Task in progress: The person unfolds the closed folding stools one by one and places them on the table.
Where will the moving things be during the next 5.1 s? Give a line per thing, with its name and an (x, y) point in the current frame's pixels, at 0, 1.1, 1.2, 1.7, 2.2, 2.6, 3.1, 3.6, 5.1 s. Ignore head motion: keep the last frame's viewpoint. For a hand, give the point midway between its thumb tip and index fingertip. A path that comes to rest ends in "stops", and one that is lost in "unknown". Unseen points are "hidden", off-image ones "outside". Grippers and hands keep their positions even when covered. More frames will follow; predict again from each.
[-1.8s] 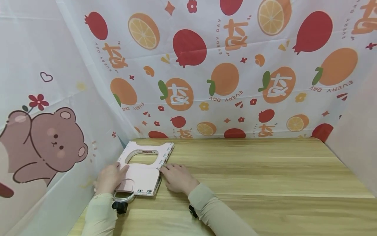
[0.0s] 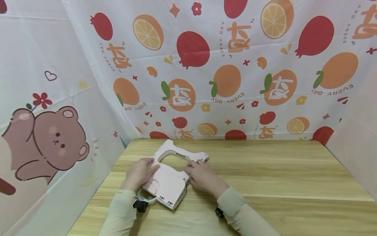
pink folding stool: (171, 174) (188, 180) (189, 179) (200, 180) (209, 180) (214, 179) (219, 177) (221, 178) (205, 170)
left hand: (146, 163) (164, 166) (166, 166) (170, 167) (176, 170) (181, 173) (184, 175) (186, 179) (164, 162)
right hand: (176, 175) (193, 188) (195, 189) (205, 194) (215, 198) (218, 198) (224, 199) (227, 200) (206, 193)

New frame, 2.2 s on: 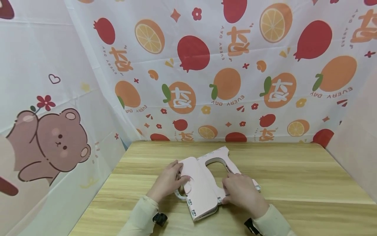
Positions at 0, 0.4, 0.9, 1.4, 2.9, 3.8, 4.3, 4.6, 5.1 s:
pink folding stool: (209, 182) (214, 181) (219, 179) (222, 180) (205, 171) (198, 170) (196, 169) (195, 167) (198, 165)
left hand: (176, 172) (181, 175) (185, 177) (186, 181) (164, 164) (161, 153) (162, 145) (166, 143) (173, 146)
right hand: (215, 200) (219, 200) (224, 201) (227, 202) (206, 195) (200, 196) (192, 193) (189, 192) (190, 188)

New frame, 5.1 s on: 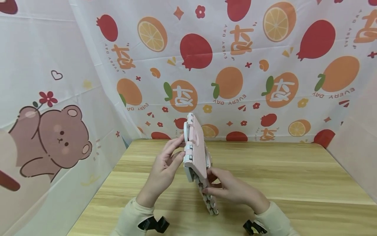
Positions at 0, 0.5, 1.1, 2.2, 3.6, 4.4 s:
pink folding stool: (200, 163) (204, 163) (209, 162) stops
left hand: (175, 144) (184, 149) (192, 159) (199, 181) (202, 183) (202, 184)
right hand: (192, 186) (196, 186) (200, 185) (200, 185) (205, 203) (200, 198)

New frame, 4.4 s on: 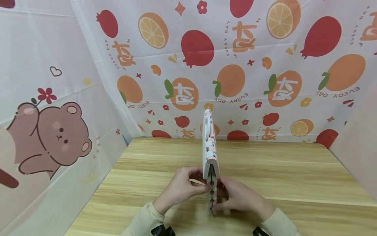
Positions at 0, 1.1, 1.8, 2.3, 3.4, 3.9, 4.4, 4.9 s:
pink folding stool: (211, 161) (211, 161) (214, 161) (215, 160) (218, 161) (219, 161) stops
left hand: (202, 183) (202, 183) (199, 181) (198, 181) (196, 180) (195, 181) (193, 181) (192, 182)
right hand: (200, 197) (198, 193) (205, 188) (211, 190) (218, 187) (221, 188) (223, 188) (225, 189)

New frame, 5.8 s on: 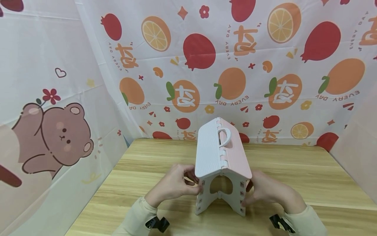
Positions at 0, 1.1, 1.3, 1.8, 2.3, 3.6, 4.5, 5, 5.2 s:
left hand: (191, 186) (194, 187) (194, 187) (194, 188) (187, 165) unknown
right hand: (227, 192) (226, 195) (226, 195) (229, 196) (239, 184) (225, 149) (226, 150) stops

